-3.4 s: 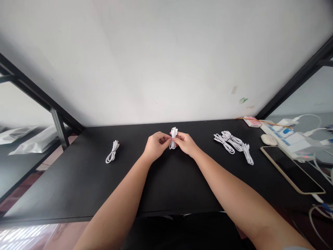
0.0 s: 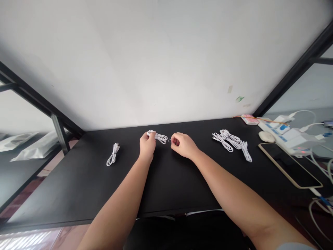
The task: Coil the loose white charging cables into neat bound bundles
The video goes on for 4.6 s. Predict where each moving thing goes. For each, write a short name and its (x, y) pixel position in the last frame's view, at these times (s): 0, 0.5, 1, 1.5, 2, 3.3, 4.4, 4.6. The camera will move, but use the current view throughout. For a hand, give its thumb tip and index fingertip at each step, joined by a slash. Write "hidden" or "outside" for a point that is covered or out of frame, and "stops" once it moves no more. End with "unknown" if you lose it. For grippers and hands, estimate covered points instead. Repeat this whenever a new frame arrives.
white charging cable: (158, 137) (166, 140) (170, 141) stops
small white twist tie: (170, 141) hidden hidden hidden hidden hidden (173, 147) (173, 147)
left hand: (155, 132)/(153, 137) (164, 134)/(161, 139) (170, 136)/(169, 136) (169, 137)/(170, 137) (169, 135)/(168, 139) (160, 133)/(163, 137) stops
right hand: (174, 145)/(173, 145) (171, 138)/(170, 140) (170, 139)/(170, 140) (170, 137)/(171, 138) (169, 139)/(170, 139) (176, 141)/(173, 137) (182, 141)/(181, 138) (184, 144)/(182, 139)

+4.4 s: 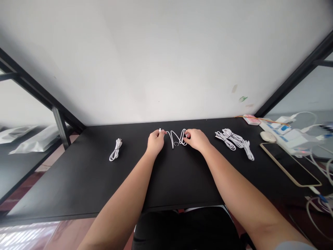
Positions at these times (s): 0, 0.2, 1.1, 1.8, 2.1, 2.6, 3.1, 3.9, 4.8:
white charging cable: (176, 138) (176, 138) (176, 135) (175, 138) (177, 137) (178, 136) (177, 135) (177, 134) (179, 126)
left hand: (163, 130)/(167, 134) (164, 130)/(167, 135) (163, 130)/(166, 135) (163, 130)/(166, 134) (163, 130)/(166, 134) (163, 130)/(166, 135) (163, 129)/(166, 134) (162, 129)/(165, 134) (125, 125)/(133, 131)
right hand: (186, 139)/(184, 136) (187, 141)/(185, 137) (181, 134)/(180, 131) (182, 140)/(178, 138) (188, 140)/(182, 133) (189, 137)/(187, 134) (186, 133)/(184, 132) (187, 132)/(188, 136) (212, 125)/(213, 126)

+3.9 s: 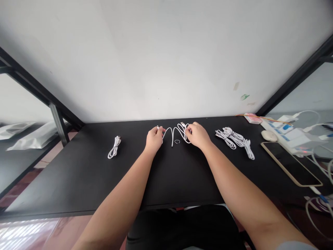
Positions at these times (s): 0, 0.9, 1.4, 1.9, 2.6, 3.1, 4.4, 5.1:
white charging cable: (177, 132) (178, 124) (171, 127) (170, 128) (176, 130) (173, 128) (182, 127) (179, 133)
left hand: (161, 126)/(165, 132) (124, 123)/(132, 129) (106, 128)/(115, 131) (154, 120)/(156, 126) (167, 125)/(173, 125) (164, 126)/(167, 123) (168, 128)/(173, 124) (164, 125)/(166, 132)
right hand: (187, 130)/(188, 134) (212, 123)/(213, 124) (197, 118)/(205, 122) (190, 119)/(192, 129) (183, 124)/(179, 129) (181, 127)/(179, 125) (182, 128)/(176, 126) (184, 125)/(180, 124)

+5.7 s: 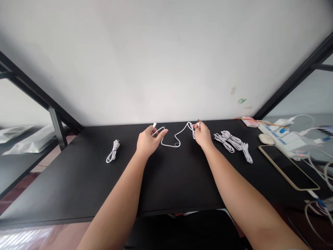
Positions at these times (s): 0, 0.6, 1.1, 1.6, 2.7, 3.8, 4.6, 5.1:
white charging cable: (177, 137) (169, 129) (175, 130) (185, 137) (166, 133) (169, 138) (170, 136) (174, 137)
left hand: (164, 129)/(156, 137) (117, 124)/(126, 130) (148, 123)/(142, 128) (165, 160)/(160, 148) (178, 139)/(174, 133) (177, 141)/(175, 144) (175, 141)/(173, 144) (175, 143)/(173, 147)
right hand: (196, 130)/(195, 129) (202, 121)/(201, 127) (210, 115)/(215, 122) (225, 115)/(217, 122) (173, 134)/(172, 134) (174, 137)/(168, 133) (174, 135)/(172, 132) (173, 137)/(171, 129)

